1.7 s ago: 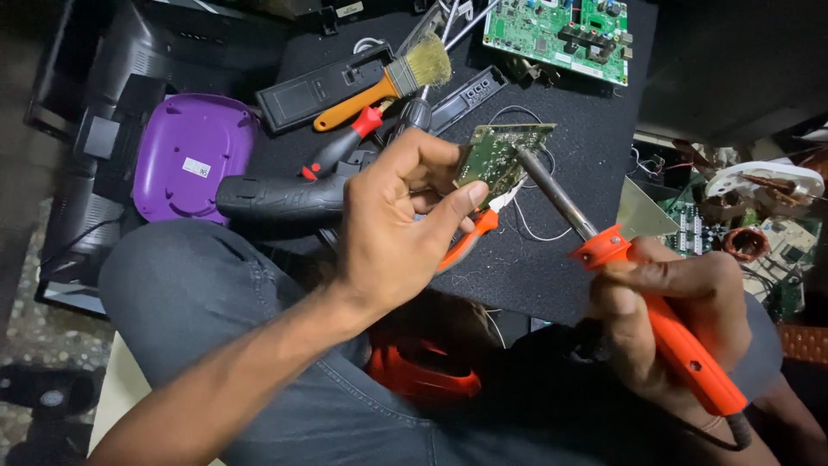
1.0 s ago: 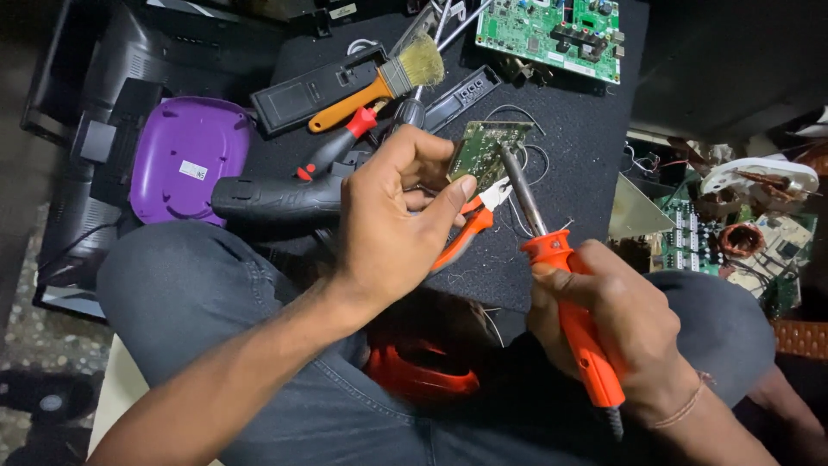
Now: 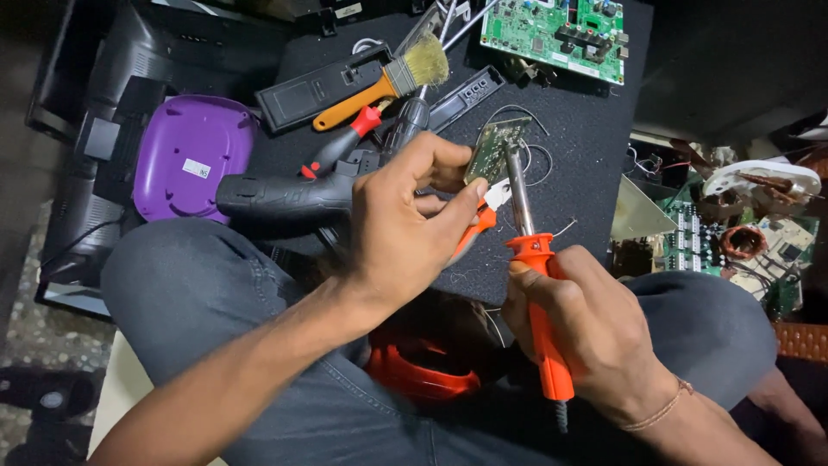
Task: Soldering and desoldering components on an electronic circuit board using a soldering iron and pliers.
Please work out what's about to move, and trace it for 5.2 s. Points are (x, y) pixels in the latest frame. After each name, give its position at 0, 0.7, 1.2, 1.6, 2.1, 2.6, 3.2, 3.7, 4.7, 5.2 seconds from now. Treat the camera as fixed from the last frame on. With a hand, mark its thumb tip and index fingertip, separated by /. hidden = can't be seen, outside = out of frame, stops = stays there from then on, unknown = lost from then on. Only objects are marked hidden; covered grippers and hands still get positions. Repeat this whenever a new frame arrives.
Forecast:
orange soldering iron: (536, 273) (537, 271) (556, 267) (572, 272) (616, 273) (610, 278) (596, 281) (609, 275) (605, 279) (616, 279)
left hand: (483, 185)/(469, 166) (483, 187)/(473, 172) (479, 181)/(468, 161) (468, 173)/(456, 151) (469, 171)/(454, 154) (475, 175)/(464, 156) stops
right hand: (517, 281)/(526, 276) (518, 280)/(528, 278) (539, 275)/(553, 278) (568, 278)/(582, 277) (606, 277)/(624, 272) (602, 292)/(626, 288) (582, 286)/(603, 288) (596, 288)/(615, 279) (597, 283)/(607, 290) (612, 289)/(612, 277)

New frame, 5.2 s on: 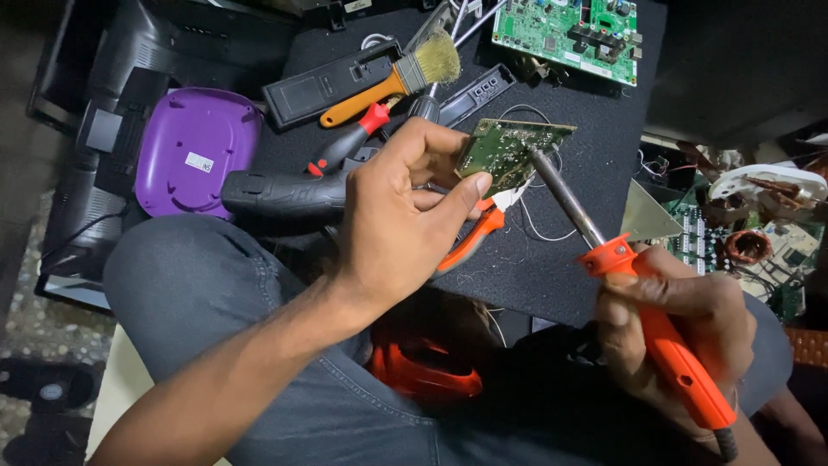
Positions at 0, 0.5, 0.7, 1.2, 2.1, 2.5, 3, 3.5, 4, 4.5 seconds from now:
small broken circuit board, green and brown: (508, 153) (506, 155) (505, 152) (508, 156) (511, 157) (506, 156) (511, 160) (514, 165) stops
orange soldering iron: (627, 285) (614, 285) (619, 289) (621, 285) (619, 286) (605, 286) (606, 286) (618, 304) (605, 300) (616, 295)
left hand: (488, 180)/(476, 158) (487, 184)/(476, 160) (485, 180)/(473, 158) (491, 185)/(478, 163) (492, 186)/(479, 164) (490, 186)/(478, 163) (497, 191)/(484, 173) (493, 189)/(483, 167) (497, 194)/(483, 176) (501, 200)/(489, 188)
right hand: (622, 294)/(623, 283) (609, 306)/(631, 298) (612, 293)/(621, 296) (619, 293)/(644, 306) (604, 283)/(646, 322) (591, 291)/(619, 302) (600, 291)/(622, 313) (610, 316)/(616, 342) (587, 298)/(619, 327) (602, 314)/(619, 316)

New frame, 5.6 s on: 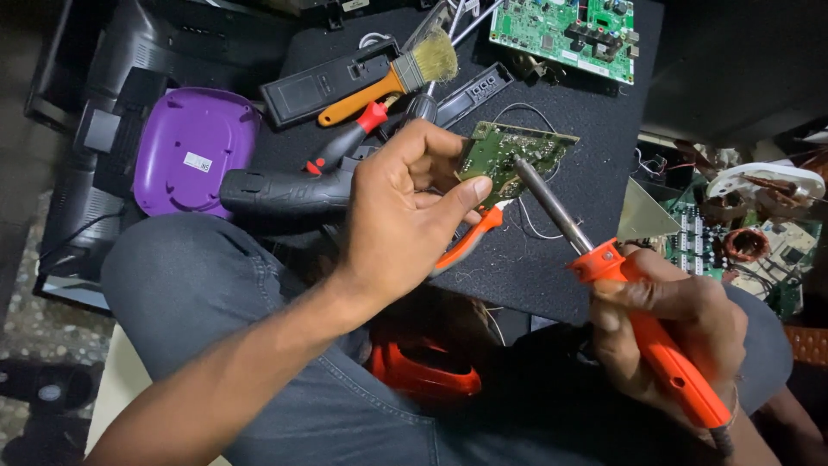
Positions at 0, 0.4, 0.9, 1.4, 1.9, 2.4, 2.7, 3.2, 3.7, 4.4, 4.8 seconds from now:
orange soldering iron: (617, 287) (630, 285) (642, 281) (637, 283) (637, 291) (633, 290) (636, 296) (628, 294) (662, 289) (704, 258) (668, 272)
left hand: (491, 184)/(476, 167) (493, 191)/(476, 172) (492, 189)/(474, 172) (492, 190)/(475, 173) (498, 198)/(476, 187) (494, 189)/(471, 169) (492, 188)/(472, 170) (494, 196)/(478, 181) (497, 204)/(483, 199) (486, 188)/(473, 175) (483, 184)/(460, 167)
right hand: (608, 326)/(632, 308) (629, 310)/(634, 286) (650, 302)/(679, 295) (640, 293)/(642, 284) (641, 297)/(607, 276) (630, 312)/(625, 297) (641, 303)/(604, 279) (619, 335)/(651, 300) (659, 305)/(670, 305) (733, 273)/(709, 261) (676, 284)/(690, 273)

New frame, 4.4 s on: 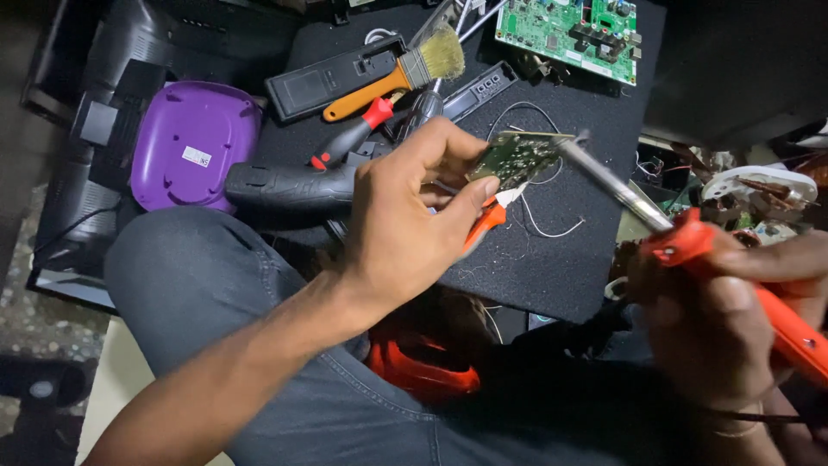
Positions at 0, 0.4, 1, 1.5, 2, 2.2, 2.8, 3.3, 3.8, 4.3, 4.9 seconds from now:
small broken circuit board, green and brown: (516, 158) (513, 155) (515, 154) (520, 156) (519, 163) (521, 169) (481, 131) (520, 166) (578, 191) (588, 195) (587, 211)
orange soldering iron: (708, 261) (678, 273) (663, 281) (655, 283) (640, 282) (632, 282) (635, 251) (636, 241) hidden hidden hidden
left hand: (499, 186)/(488, 173) (496, 183)/(474, 165) (498, 183)/(477, 163) (500, 187)/(479, 166) (505, 195)/(492, 184) (506, 197)/(495, 187) (460, 154)/(438, 141) (456, 169)/(469, 171) (542, 213)/(538, 220) (533, 209)/(549, 219) (514, 216)/(553, 224)
right hand: (737, 276)/(713, 265) (687, 284)/(699, 274) (664, 307)/(697, 310) (674, 304)/(671, 306) (639, 315)/(665, 292) (625, 303)/(650, 307) unknown

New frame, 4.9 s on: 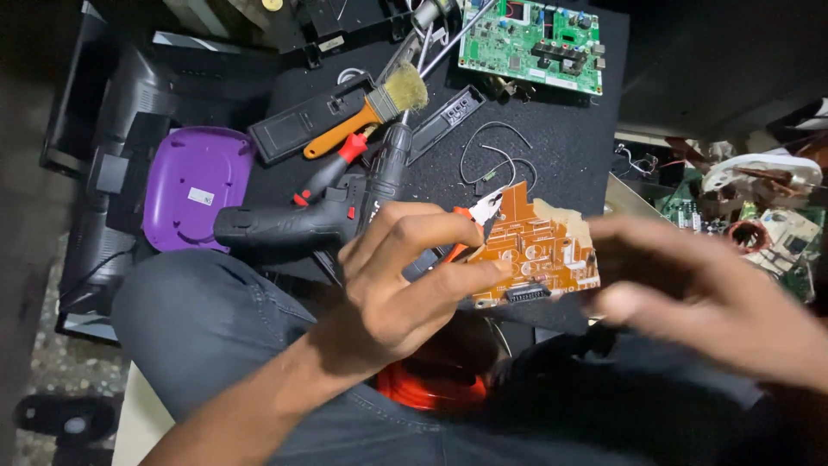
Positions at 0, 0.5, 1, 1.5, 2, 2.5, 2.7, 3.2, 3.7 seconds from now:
small broken circuit board, green and brown: (533, 249) (536, 211) (518, 208) (516, 210) (595, 135) (608, 119) (614, 118) (590, 133) (564, 149)
orange-handled pliers: (463, 227) (463, 227) (474, 227) (481, 227) (486, 227) (482, 229) (480, 249) (513, 223) (508, 229)
left hand: (465, 254)/(502, 261) (500, 226)/(507, 217) (508, 217)/(490, 247) (502, 211)/(488, 236) (484, 248)/(464, 232) (480, 262)/(454, 235) (487, 268)/(466, 257) (516, 255)/(522, 252) (509, 257)/(504, 279)
right hand: (607, 296)/(559, 230) (543, 256)/(530, 260) (524, 258)/(519, 243) (527, 245)/(516, 242) (622, 164)/(593, 157) (651, 148)/(606, 125) (654, 145)/(612, 124) (627, 158)/(591, 152) (595, 169)/(567, 179)

